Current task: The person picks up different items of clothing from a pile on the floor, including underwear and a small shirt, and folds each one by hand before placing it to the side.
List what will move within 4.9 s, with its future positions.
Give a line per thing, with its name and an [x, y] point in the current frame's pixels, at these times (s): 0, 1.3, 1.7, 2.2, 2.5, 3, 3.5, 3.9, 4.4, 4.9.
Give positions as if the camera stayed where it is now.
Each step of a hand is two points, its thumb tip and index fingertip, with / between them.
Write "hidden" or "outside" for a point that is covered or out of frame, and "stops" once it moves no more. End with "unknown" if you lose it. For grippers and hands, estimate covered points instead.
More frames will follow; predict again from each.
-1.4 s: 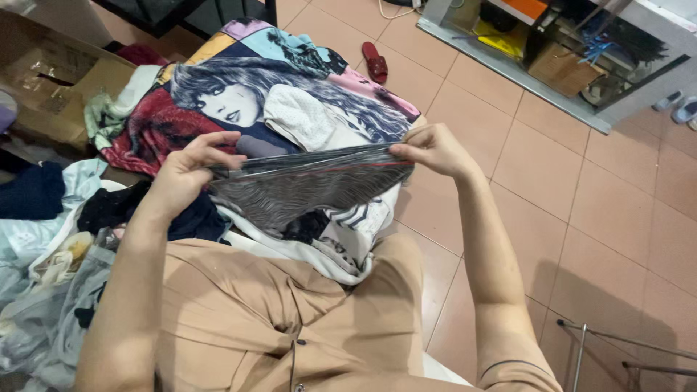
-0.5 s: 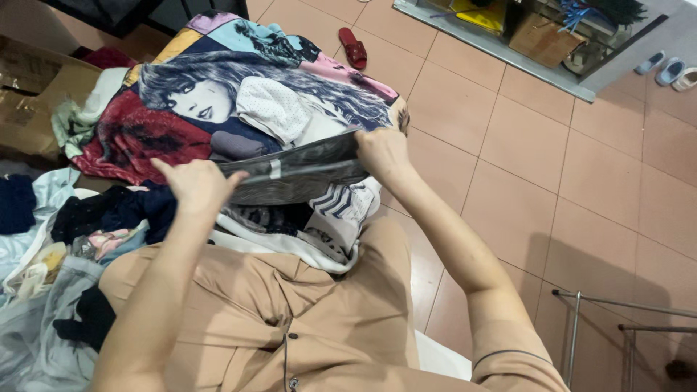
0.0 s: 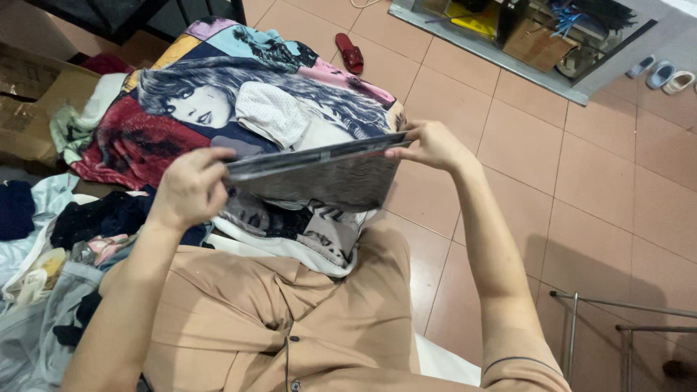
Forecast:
grey heathered underwear with red stitching: [316, 176] [297, 205] [300, 205] [298, 202] [299, 199] [304, 195] [299, 193] [296, 195] [301, 192] [302, 187]
rolled purple-grey underwear: [232, 148] [232, 148] [232, 148] [242, 137] [220, 129] [133, 127] stops
left hand: [224, 183]/[224, 173] [356, 276]/[358, 269] [235, 193]/[245, 174] [233, 160]/[237, 149] [204, 142]/[201, 121] [250, 186]/[247, 169] [278, 214]/[273, 199] [268, 230]/[270, 223] [281, 236]/[284, 229] [262, 210]/[260, 205]
right hand: [389, 158]/[398, 143] [247, 271]/[232, 262] [364, 192]/[365, 180] [361, 184]/[359, 176] [375, 167]/[370, 158] [379, 162]/[375, 155] [336, 249]/[328, 228] [346, 226]/[345, 220] [327, 244]/[323, 225] [345, 208]/[348, 201]

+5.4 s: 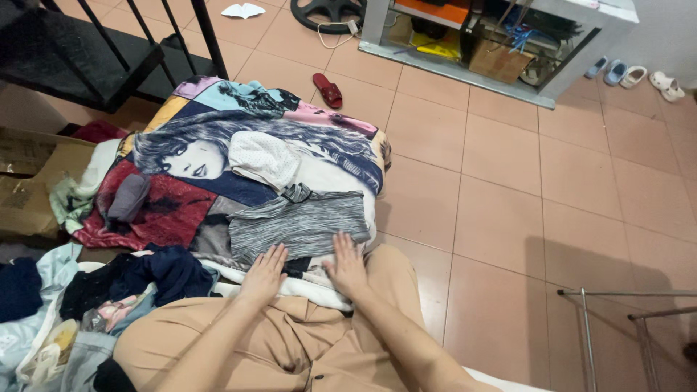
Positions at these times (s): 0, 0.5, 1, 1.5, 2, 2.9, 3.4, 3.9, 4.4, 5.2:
grey heathered underwear with red stitching: [296, 225] [289, 223] [292, 219] [292, 218] [288, 218] [291, 214] [282, 211] [311, 230] [296, 235] [293, 235]
left hand: [285, 275]/[284, 249] [250, 249]/[247, 247] [270, 258]/[274, 237] [253, 242]/[251, 238] [254, 240]/[253, 209] [280, 219]/[278, 215] [298, 211]/[297, 205] [310, 213]/[305, 210] [290, 215]/[293, 205] [293, 224]/[264, 204]
right hand: [324, 262]/[337, 234] [337, 234]/[338, 226] [296, 262]/[298, 236] [337, 231]/[335, 223] [330, 226]/[323, 211] [321, 213]/[325, 209] [346, 210]/[344, 197] [323, 221]/[316, 205] [310, 242]/[314, 214] [320, 250]/[316, 227]

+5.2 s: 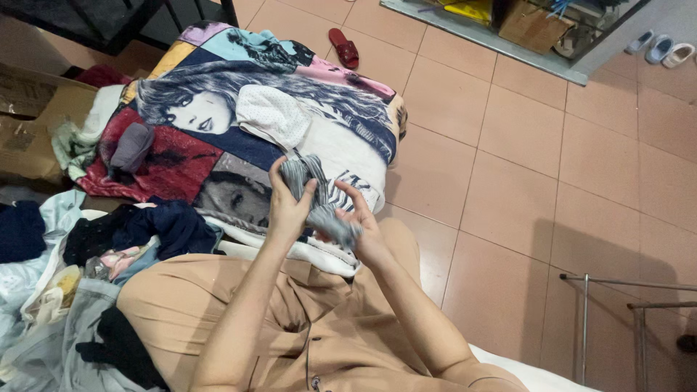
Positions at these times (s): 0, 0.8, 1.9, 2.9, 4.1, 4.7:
grey heathered underwear with red stitching: [313, 194] [327, 203] [319, 208] [318, 193] [322, 186] [305, 220]
left hand: [312, 183]/[284, 159] [323, 197]/[312, 180] [301, 199]/[306, 169] [308, 193]/[304, 183] [331, 215]/[321, 211] [313, 213]/[300, 211]
right hand: [339, 211]/[336, 188] [337, 207]/[346, 213] [319, 226]/[316, 209] [315, 195]/[325, 179] [331, 187]/[343, 173] [313, 234]/[304, 207]

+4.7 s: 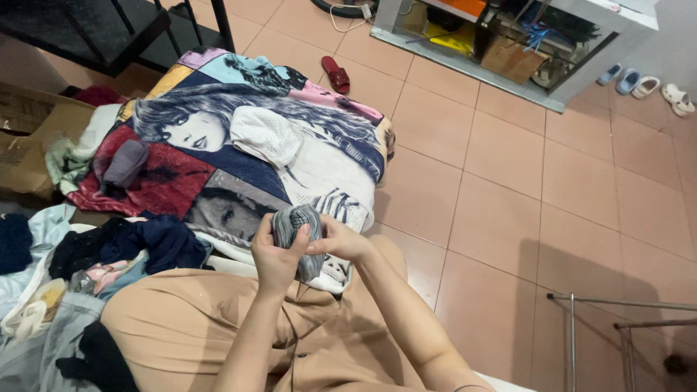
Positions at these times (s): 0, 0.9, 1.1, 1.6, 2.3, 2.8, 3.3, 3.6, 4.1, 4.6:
grey heathered underwear with red stitching: [297, 233] [326, 213] [321, 221] [309, 225] [313, 210] [280, 219] [279, 228] [244, 219] [220, 152] [216, 149]
rolled purple-grey underwear: [125, 163] [125, 163] [125, 163] [125, 163] [125, 163] [125, 163] [125, 163] [125, 163] [117, 154] [195, 158]
left hand: [305, 226]/[293, 224] [310, 218]/[316, 222] [300, 221]/[305, 225] [296, 219]/[288, 218] [291, 248]/[280, 265] [261, 223]/[270, 228] [264, 220]/[261, 227] [234, 222]/[228, 230] [139, 178]/[111, 155] [231, 177]/[201, 167]
right hand: [305, 247]/[296, 221] [317, 223]/[321, 201] [315, 233]/[320, 208] [300, 247]/[312, 216] [307, 220]/[311, 207] [288, 231]/[291, 189] [271, 243]/[265, 204] [252, 240]/[235, 213] [243, 176]/[228, 161] [233, 180]/[226, 153]

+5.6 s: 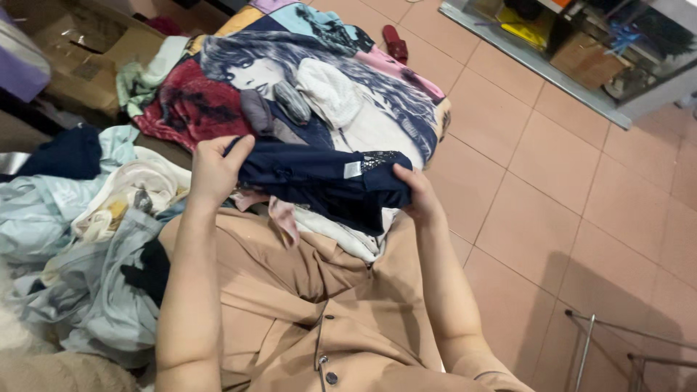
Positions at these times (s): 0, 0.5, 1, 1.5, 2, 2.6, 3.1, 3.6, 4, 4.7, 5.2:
navy lace-trimmed underwear: [321, 181] [348, 197] [339, 198] [370, 226] [368, 162] [358, 192] [371, 177] [356, 184] [366, 190] [354, 175] [343, 177]
pink floral underwear: [274, 212] [259, 191] [317, 179] [317, 179] [317, 179] [317, 179] [317, 179] [317, 179] [317, 179] [317, 179] [238, 178]
black dotted underwear: [231, 160] [265, 158] [205, 151] stops
left hand: [251, 138]/[255, 146] [296, 201]/[291, 186] [298, 178]/[296, 161] [344, 185]/[360, 216] [356, 157]/[389, 146] [298, 176]/[300, 172] [304, 178]/[319, 163] [301, 178]/[289, 172] [292, 164]/[286, 154] [284, 214]/[298, 205] [263, 199]/[258, 178]
right hand: [396, 169]/[383, 163] [382, 192]/[392, 172] [370, 184]/[372, 181] [415, 162]/[417, 171] [384, 189]/[397, 171] [430, 167]/[423, 167] [456, 169]/[442, 158] [455, 174]/[452, 173] [458, 164]/[462, 164] [411, 226]/[410, 220] [376, 207]/[379, 198]

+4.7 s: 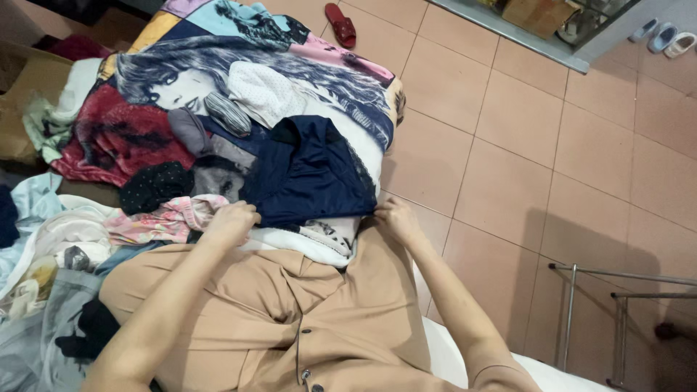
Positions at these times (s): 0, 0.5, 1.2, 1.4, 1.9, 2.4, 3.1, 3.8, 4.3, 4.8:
navy lace-trimmed underwear: [310, 177] [296, 185] [303, 185] [302, 192] [296, 196] [307, 188] [283, 173] [290, 176] stops
folded white dotted garment: [266, 94] [266, 94] [266, 94] [266, 94] [255, 85] [235, 78] stops
pink floral underwear: [166, 221] [160, 231] [144, 226] stops
left hand: [243, 235]/[256, 222] [218, 223]/[208, 202] [263, 199]/[237, 181] [267, 210]/[238, 191] [265, 219]/[246, 193] [258, 220]/[246, 193] [292, 229]/[293, 219] [262, 220]/[254, 212] [260, 237]/[257, 229] [257, 212]/[247, 204]
right hand: [379, 220]/[377, 214] [337, 209]/[337, 200] [321, 137]/[321, 126] [289, 111]/[301, 97] [260, 86]/[263, 80] [304, 143]/[296, 128] [309, 228]/[301, 211] [336, 201]/[337, 199] [344, 208]/[337, 196] [337, 191]/[340, 184]

